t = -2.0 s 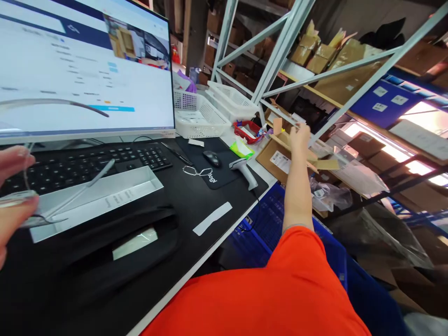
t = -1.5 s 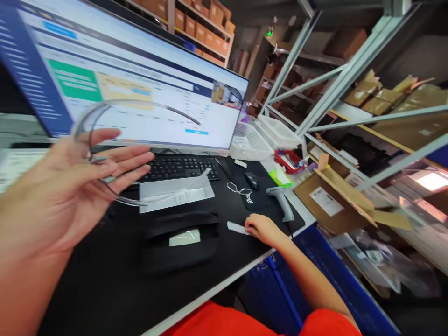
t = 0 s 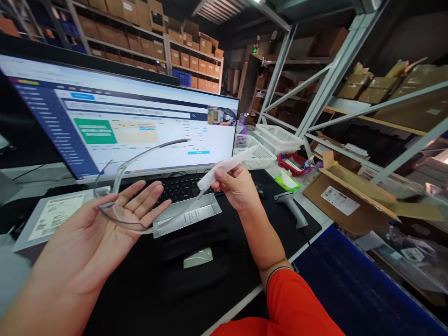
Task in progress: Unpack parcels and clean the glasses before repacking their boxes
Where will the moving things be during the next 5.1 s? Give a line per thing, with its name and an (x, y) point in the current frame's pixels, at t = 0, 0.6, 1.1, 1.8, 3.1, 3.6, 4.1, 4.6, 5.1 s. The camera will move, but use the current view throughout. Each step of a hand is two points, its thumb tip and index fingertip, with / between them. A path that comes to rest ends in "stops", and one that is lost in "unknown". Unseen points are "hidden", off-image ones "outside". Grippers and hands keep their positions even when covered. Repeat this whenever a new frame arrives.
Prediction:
clear sports glasses: (118, 191) (111, 183) (155, 187) (176, 197) (195, 192) (190, 190) (203, 159) (245, 194) (220, 227)
narrow white protective sleeve: (225, 168) (158, 209) (165, 195) (182, 198) (192, 206) (186, 203) (205, 175) (243, 204) (222, 234)
white translucent protective bag: (10, 275) (10, 275) (10, 275) (10, 275) outside outside (83, 314) (178, 223) (159, 233)
left hand: (127, 204)/(142, 178) (112, 193)/(120, 184) (163, 207)/(156, 186) (172, 213)/(172, 188) outside outside outside/(100, 331) (200, 224)/(189, 238) (200, 225)/(196, 240)
right hand: (213, 169)/(215, 168) (156, 226)/(164, 223) (175, 214)/(172, 213) (202, 207)/(190, 176) (208, 185)/(215, 185) (208, 183)/(216, 186) (235, 161)/(230, 169) (272, 197)/(269, 199) (240, 228)/(236, 232)

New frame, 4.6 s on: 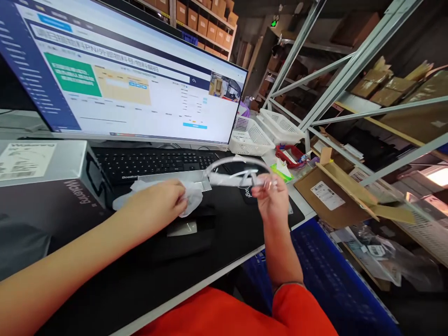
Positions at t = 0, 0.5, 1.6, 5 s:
clear sports glasses: (238, 173) (207, 203) (182, 204) hidden
narrow white protective sleeve: (234, 181) (207, 209) (184, 198) hidden
white translucent protective bag: (165, 194) (141, 200) (149, 201) (233, 210)
left hand: (187, 197)/(174, 210) (186, 197)/(181, 212) (163, 176)/(154, 191) unknown
right hand: (266, 179)/(261, 182) (228, 206)/(223, 211) (197, 208)/(193, 211) (282, 143)/(285, 142)

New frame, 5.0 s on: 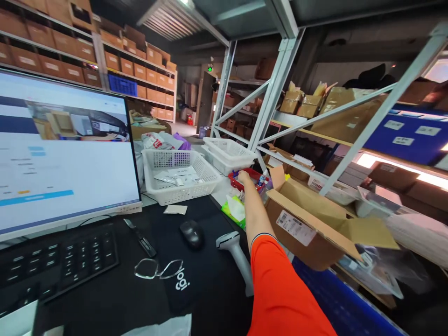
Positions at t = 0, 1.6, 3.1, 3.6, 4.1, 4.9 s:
white translucent protective bag: (161, 328) (161, 328) (150, 329) (152, 325) hidden hidden
right hand: (231, 173)/(235, 170) (30, 204)/outside outside/(171, 313) (171, 331)/(163, 309) unknown

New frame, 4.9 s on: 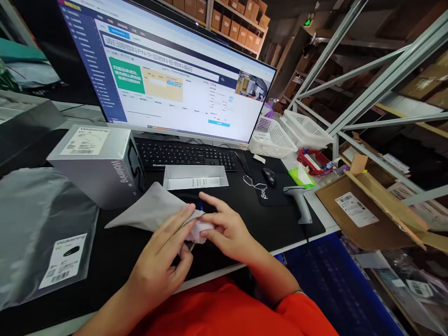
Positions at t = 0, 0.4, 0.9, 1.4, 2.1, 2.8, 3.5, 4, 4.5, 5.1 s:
grey drawstring pouch: (153, 212) (165, 226) (166, 226) (175, 215) (197, 210) (219, 183) (171, 231) (192, 230) stops
black zippered glasses case: (196, 203) (196, 203) (196, 203) (196, 203) (196, 203) (194, 231) (193, 234) (195, 240) (200, 235) (202, 234)
small clear lens insert frame: (255, 183) (255, 183) (255, 183) (255, 183) (255, 183) (255, 183) (255, 183) (255, 183) (252, 182) (208, 235)
left hand: (182, 241)/(199, 221) (179, 242)/(190, 232) (184, 267)/(169, 258) (151, 283)/(168, 283) (169, 219)/(173, 219) (186, 246)/(183, 223) (180, 265)/(186, 262) (179, 253)/(170, 253) (175, 257)/(175, 235) (182, 250)/(180, 247)
right hand: (197, 238)/(189, 226) (205, 219)/(202, 207) (203, 212)/(209, 211) (234, 187)/(233, 179) (226, 185)/(229, 182) (217, 180)/(218, 168) (185, 222)/(181, 218) (201, 239)/(190, 220) (265, 191)/(258, 189) (233, 223)/(223, 222)

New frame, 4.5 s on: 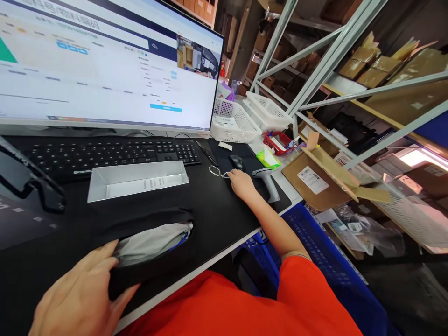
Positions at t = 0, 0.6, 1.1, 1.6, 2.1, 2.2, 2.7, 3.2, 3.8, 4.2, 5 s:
grey drawstring pouch: (153, 243) (153, 243) (153, 243) (153, 243) (135, 250) hidden hidden hidden hidden hidden hidden
black zippered glasses case: (150, 250) (151, 252) (147, 254) (150, 253) (136, 256) (132, 257) (147, 256) (133, 264) (113, 276) (145, 267) (147, 250)
small clear lens insert frame: (219, 173) (162, 246) (140, 248) (150, 246) hidden hidden hidden hidden hidden hidden hidden
left hand: (128, 281)/(123, 256) (133, 272)/(130, 270) (128, 281)/(131, 275) (135, 277)/(135, 274) (149, 274)/(102, 235) (141, 288)/(66, 243) (81, 288)/(80, 317) (161, 269)/(160, 289) (107, 282)/(111, 254) (111, 275)/(104, 242) (125, 264)/(141, 216)
right hand: (233, 180)/(227, 178) (195, 224)/(185, 225) (180, 236)/(173, 233) (180, 214)/(169, 206) (166, 275)/(144, 220) (171, 262)/(148, 211) (182, 258)/(163, 229) (145, 291)/(113, 257) (112, 273)/(112, 266) (200, 215)/(192, 222) (174, 182)/(166, 174)

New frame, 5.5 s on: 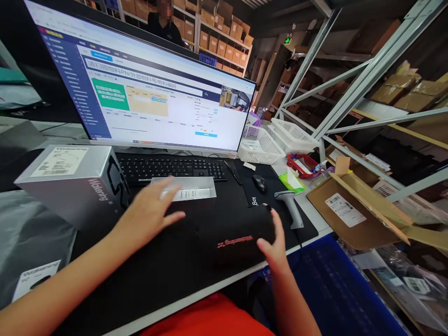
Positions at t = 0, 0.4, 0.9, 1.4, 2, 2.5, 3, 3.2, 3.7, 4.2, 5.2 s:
black zippered glasses case: (236, 237) (267, 213) (214, 230) (186, 225) (178, 228) (187, 229) (194, 213) (195, 223) (209, 217) (221, 218) hidden
white inner box tray: (186, 189) (184, 208) (176, 235) (191, 227) (186, 227) (193, 229) (198, 216) (197, 226) (210, 221) (223, 221) hidden
silver box sleeve with glasses print: (76, 187) (76, 187) (76, 187) (76, 187) (76, 187) (96, 191) (112, 194) (131, 200) (151, 199) (158, 202) (173, 230)
left hand: (180, 212)/(180, 193) (160, 231)/(161, 233) (164, 263)/(166, 264) (156, 257)/(162, 245) (134, 195)/(90, 163) unknown
right hand: (254, 240)/(263, 208) (279, 226)/(305, 203) (239, 214)/(245, 195) (207, 218)/(216, 227) (196, 257)/(206, 230) (199, 251)/(215, 236) (200, 245)/(218, 234) (203, 251)/(217, 240) (205, 245)/(220, 237) (248, 221)/(253, 207) (193, 207)/(177, 218)

